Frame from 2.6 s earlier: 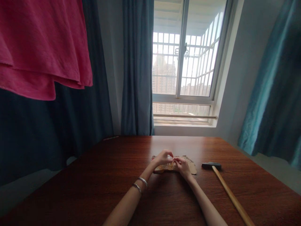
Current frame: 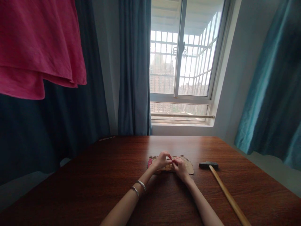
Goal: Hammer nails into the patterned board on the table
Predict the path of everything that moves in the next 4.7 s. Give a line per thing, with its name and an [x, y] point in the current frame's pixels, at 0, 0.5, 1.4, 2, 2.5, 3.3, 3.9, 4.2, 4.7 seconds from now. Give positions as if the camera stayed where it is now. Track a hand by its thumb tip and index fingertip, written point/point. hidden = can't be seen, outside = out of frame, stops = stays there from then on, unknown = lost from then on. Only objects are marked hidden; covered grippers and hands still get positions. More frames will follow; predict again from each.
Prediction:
wooden-handled hammer: [222, 186] [222, 186] [219, 178] [190, 175] [189, 175] stops
right hand: [173, 162]/[171, 163] [202, 169]/[200, 164] [217, 178]/[217, 177] [187, 169]/[184, 168] [185, 168]/[182, 164] stops

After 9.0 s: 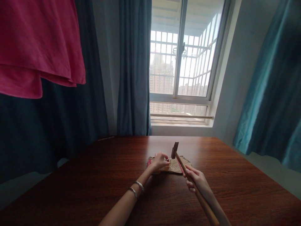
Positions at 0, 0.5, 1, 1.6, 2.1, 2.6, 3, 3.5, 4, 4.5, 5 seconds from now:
wooden-handled hammer: [189, 176] [187, 176] [187, 177] [186, 177] [187, 176] [195, 175] [204, 172] [205, 177] stops
right hand: [185, 169]/[182, 165] [184, 168]/[181, 165] [183, 169]/[180, 165] [183, 169]/[180, 165] [183, 169]/[180, 164] [190, 168]/[188, 162] [200, 166]/[202, 159] [200, 170]/[201, 164] stops

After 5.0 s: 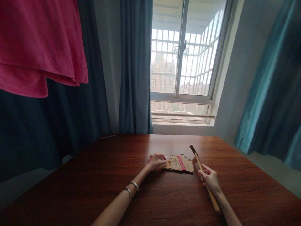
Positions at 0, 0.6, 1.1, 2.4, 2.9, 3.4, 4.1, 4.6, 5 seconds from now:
wooden-handled hammer: [204, 176] [204, 175] [204, 175] [188, 172] [186, 172] [186, 173] stops
right hand: [199, 169]/[200, 163] [199, 170]/[200, 164] [199, 169]/[199, 163] [182, 162]/[179, 158] [179, 164]/[176, 158] [179, 165]/[177, 159] [179, 166]/[178, 160] stops

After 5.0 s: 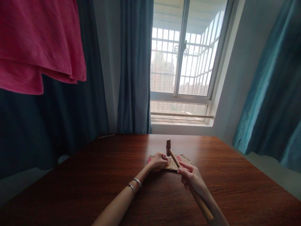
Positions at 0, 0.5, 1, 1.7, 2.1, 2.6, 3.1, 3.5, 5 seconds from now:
wooden-handled hammer: [185, 175] [188, 173] [194, 173] [191, 177] [184, 176] [178, 176] [178, 175] [178, 176] [176, 175]
left hand: [167, 162]/[167, 162] [168, 162]/[168, 160] [157, 162]/[160, 157] [164, 161]/[164, 159] stops
right hand: [179, 168]/[177, 161] [183, 166]/[182, 159] [190, 168]/[188, 160] [189, 172]/[186, 166] [180, 169]/[179, 163] [173, 166]/[173, 160] [172, 166]/[172, 159] [172, 167]/[172, 160] [170, 167]/[169, 160]

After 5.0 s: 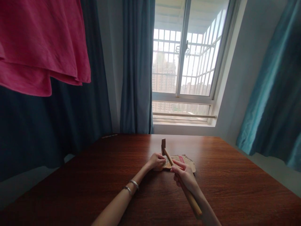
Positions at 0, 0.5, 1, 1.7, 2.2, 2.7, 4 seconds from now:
wooden-handled hammer: [178, 175] [179, 176] [182, 176] [180, 177] [186, 175] [184, 177] [200, 176]
right hand: [172, 166]/[171, 160] [172, 166]/[172, 160] [175, 165]/[175, 159] [174, 167]/[174, 161] [180, 167]/[180, 161] [177, 168]/[176, 161] [192, 166]/[193, 158]

